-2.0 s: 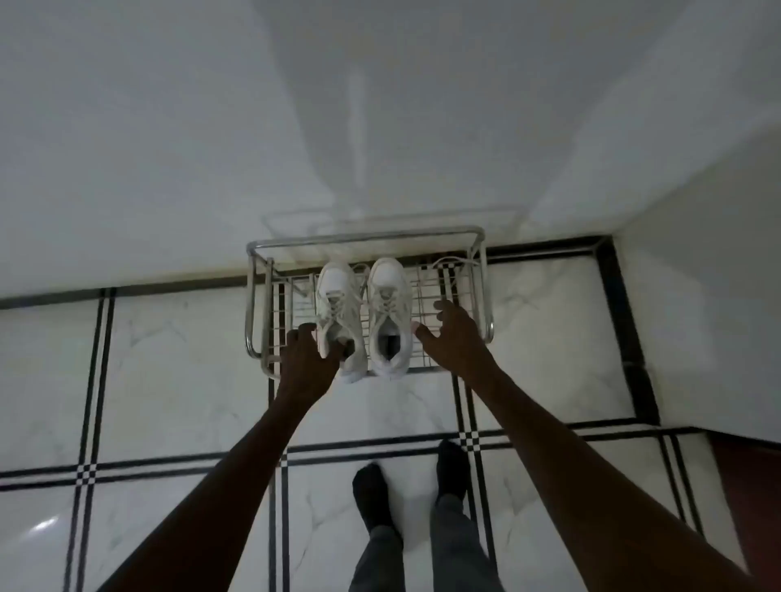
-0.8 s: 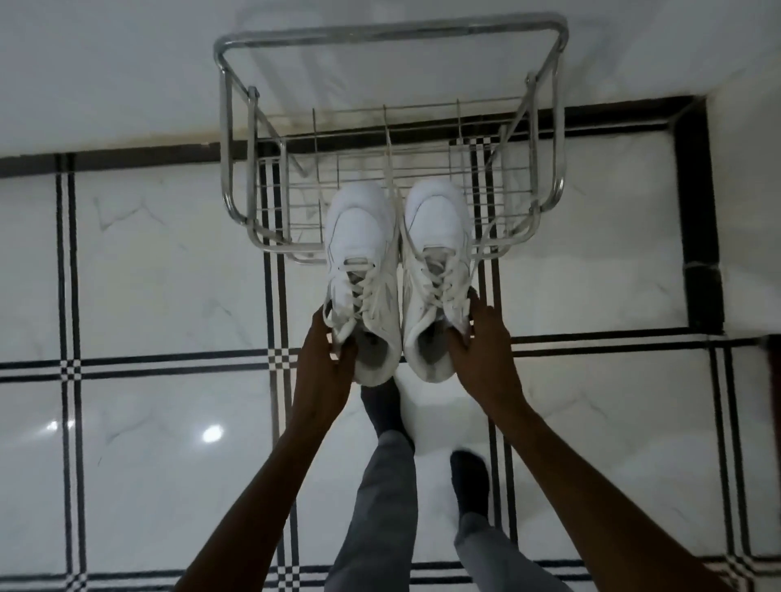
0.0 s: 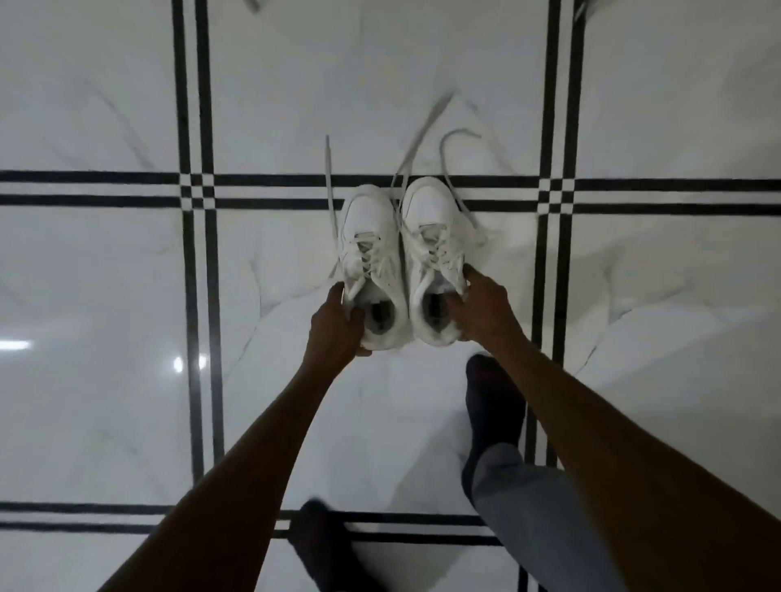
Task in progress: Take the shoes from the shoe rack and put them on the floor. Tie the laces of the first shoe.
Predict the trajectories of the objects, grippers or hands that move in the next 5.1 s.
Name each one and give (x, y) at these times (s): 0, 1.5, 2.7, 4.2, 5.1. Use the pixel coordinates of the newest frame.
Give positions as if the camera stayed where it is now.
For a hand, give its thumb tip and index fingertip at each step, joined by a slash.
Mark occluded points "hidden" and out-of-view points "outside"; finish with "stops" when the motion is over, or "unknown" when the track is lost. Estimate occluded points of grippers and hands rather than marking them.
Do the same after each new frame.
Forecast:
white sneaker (left foot): (372, 266) (354, 251) (349, 272) (354, 257) (342, 253)
left hand: (355, 308)/(348, 285) (321, 240)/(321, 245) (290, 193)/(326, 202) (321, 252)/(326, 257) (298, 246)/(300, 245)
right hand: (447, 293)/(453, 277) (370, 216)/(379, 214) (344, 214)/(335, 208) (363, 226)/(362, 231) (376, 254)/(370, 251)

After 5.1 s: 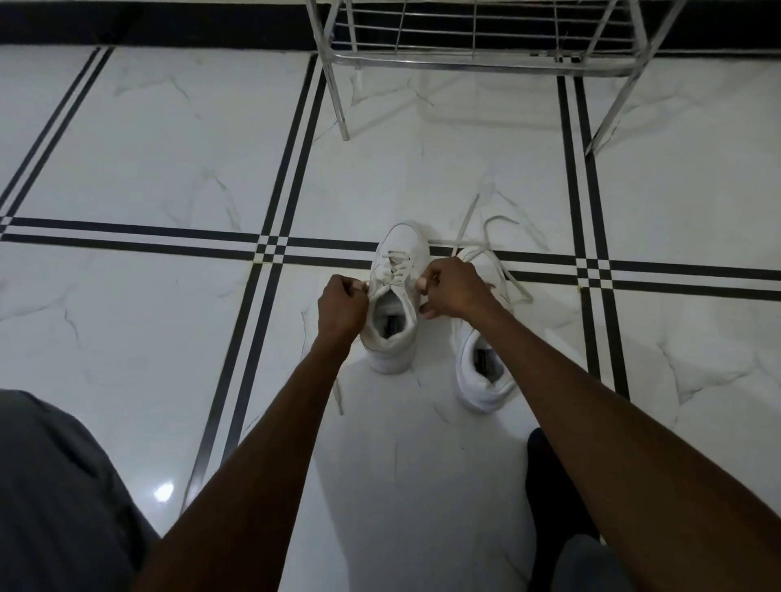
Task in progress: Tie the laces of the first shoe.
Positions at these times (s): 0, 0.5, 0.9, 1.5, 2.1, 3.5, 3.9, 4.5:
left hand: (356, 286)/(356, 288) (346, 310)/(355, 299) (346, 280)/(354, 295) (365, 245)/(380, 252) (374, 259)/(370, 254) (378, 262)/(390, 239) (362, 267)/(375, 263) (326, 299)/(337, 293)
right hand: (429, 299)/(423, 293) (422, 305)/(424, 299) (426, 275)/(431, 291) (408, 223)/(397, 238) (397, 259)/(401, 255) (399, 253)/(405, 251) (424, 255)/(431, 260) (459, 267)/(474, 265)

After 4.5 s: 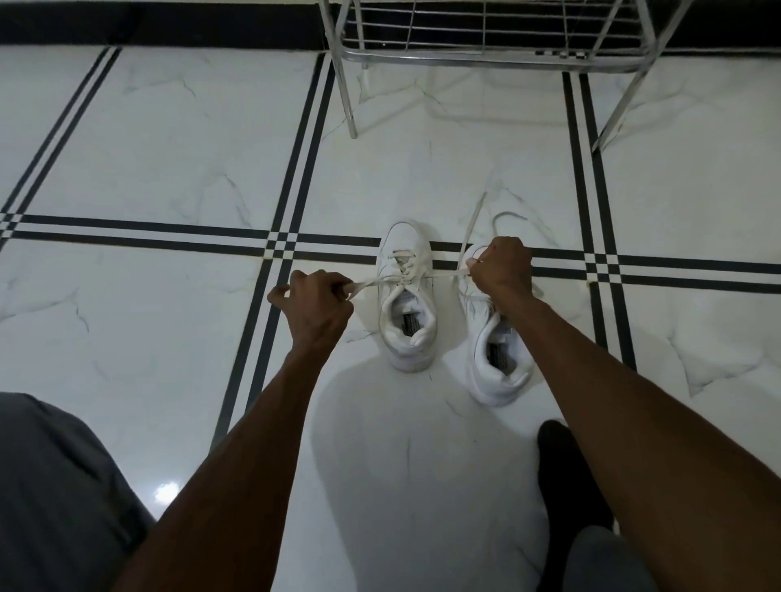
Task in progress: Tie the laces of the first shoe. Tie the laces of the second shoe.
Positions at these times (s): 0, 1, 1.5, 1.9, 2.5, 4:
white sneaker (left foot): (405, 295) (404, 296) (403, 295) (392, 292) (378, 283) (378, 283)
white sneaker (right foot): (495, 325) (495, 325) (495, 325) (495, 325) (495, 325) (474, 299)
left hand: (339, 293)/(349, 287) (370, 290)/(372, 291) (359, 294)/(367, 282) (357, 255)/(370, 272) (410, 245)/(408, 254) (454, 272)/(445, 268)
right hand: (470, 261)/(485, 259) (435, 277)/(435, 282) (437, 279)/(437, 277) (417, 279)/(413, 288) (448, 261)/(448, 266) (496, 259)/(502, 270)

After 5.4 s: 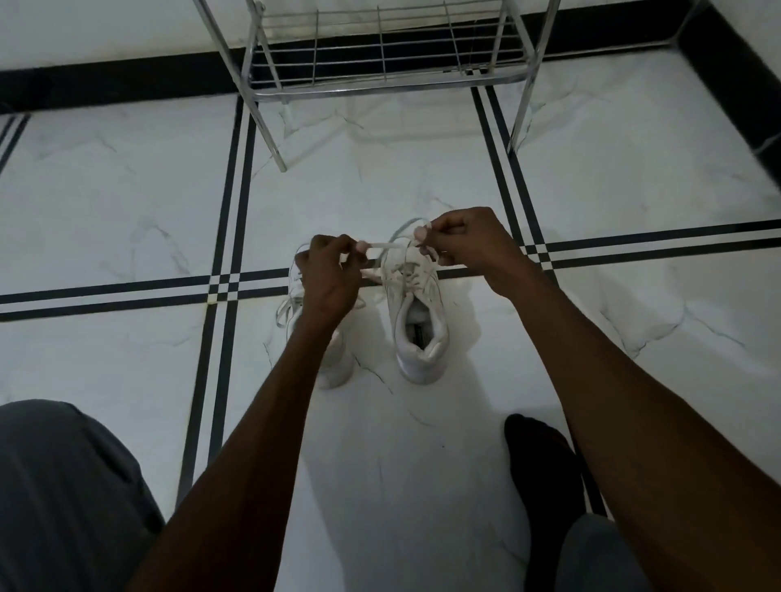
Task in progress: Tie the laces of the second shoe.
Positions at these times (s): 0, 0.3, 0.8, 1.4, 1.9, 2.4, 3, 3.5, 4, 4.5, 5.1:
left hand: (363, 246)/(361, 262) (299, 278)/(292, 283) (387, 302)/(402, 287) (366, 305)/(375, 299) (378, 303)/(385, 285) (383, 309)/(383, 299) (362, 314)/(375, 315) (381, 281)/(375, 297) (388, 238)/(397, 259) (385, 258)/(400, 235) (387, 274)/(388, 232)
right hand: (416, 235)/(423, 241) (464, 272)/(472, 284) (432, 286)/(427, 280) (451, 296)/(446, 294) (443, 295)/(435, 288) (438, 294)/(438, 297) (448, 298)/(444, 299) (444, 274)/(450, 293) (422, 239)/(412, 237) (430, 261)/(420, 238) (404, 265)/(399, 265)

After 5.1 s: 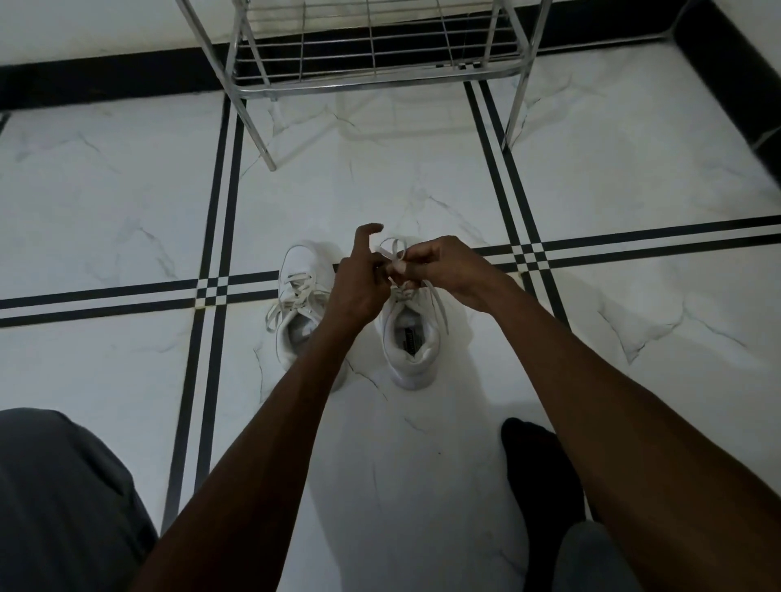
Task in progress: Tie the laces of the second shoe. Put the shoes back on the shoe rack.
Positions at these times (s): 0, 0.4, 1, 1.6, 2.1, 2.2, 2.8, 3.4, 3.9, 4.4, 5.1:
white sneaker (left foot): (306, 314) (306, 314) (306, 314) (306, 314) (306, 314) (306, 314) (306, 314) (306, 314) (306, 314) (313, 314) (346, 246)
white sneaker (right foot): (408, 314) (407, 314) (406, 314) (405, 312) (406, 312) (406, 312) (405, 313) (405, 314) (386, 307) (372, 305) (409, 247)
left hand: (379, 276)/(380, 232) (377, 281)/(370, 240) (396, 269)/(399, 245) (365, 284)/(362, 281) (349, 312)/(349, 311) (347, 314)/(349, 312) (368, 305)/(383, 301) (365, 307)/(373, 307) (289, 296)/(283, 314) (309, 336)/(294, 318) (345, 274)/(324, 270)
right hand: (396, 267)/(391, 267) (398, 262)/(396, 261) (403, 261)/(407, 257) (466, 280)/(468, 281) (476, 284)/(476, 298) (473, 280)/(476, 291) (424, 298)/(432, 301) (428, 296)/(439, 300) (394, 327)/(401, 323) (384, 317)/(392, 314) (435, 259)/(437, 262)

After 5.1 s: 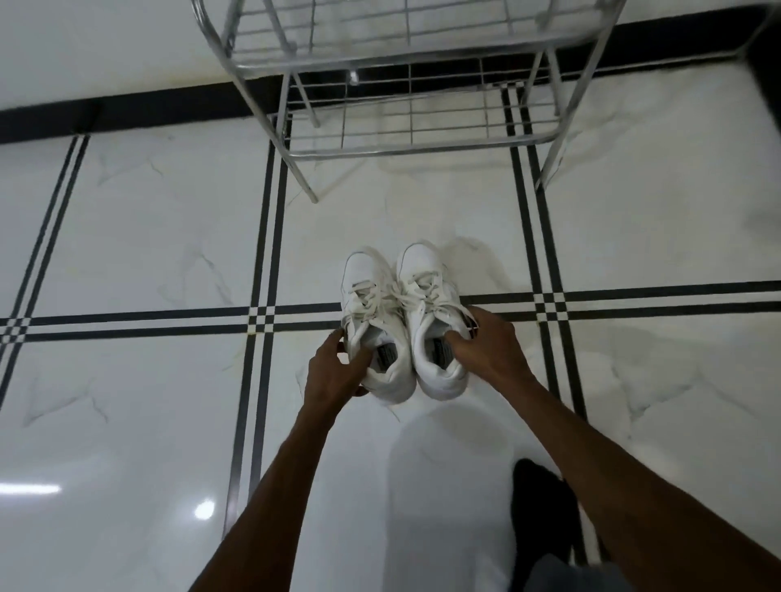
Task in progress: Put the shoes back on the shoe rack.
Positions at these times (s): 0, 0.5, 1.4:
white sneaker (left foot): (376, 325) (393, 109) outside
white sneaker (right foot): (431, 320) (535, 93) outside
left hand: (374, 346)/(357, 330) (374, 176)/(351, 142) outside
right hand: (453, 334)/(455, 335) (590, 142)/(579, 111) outside

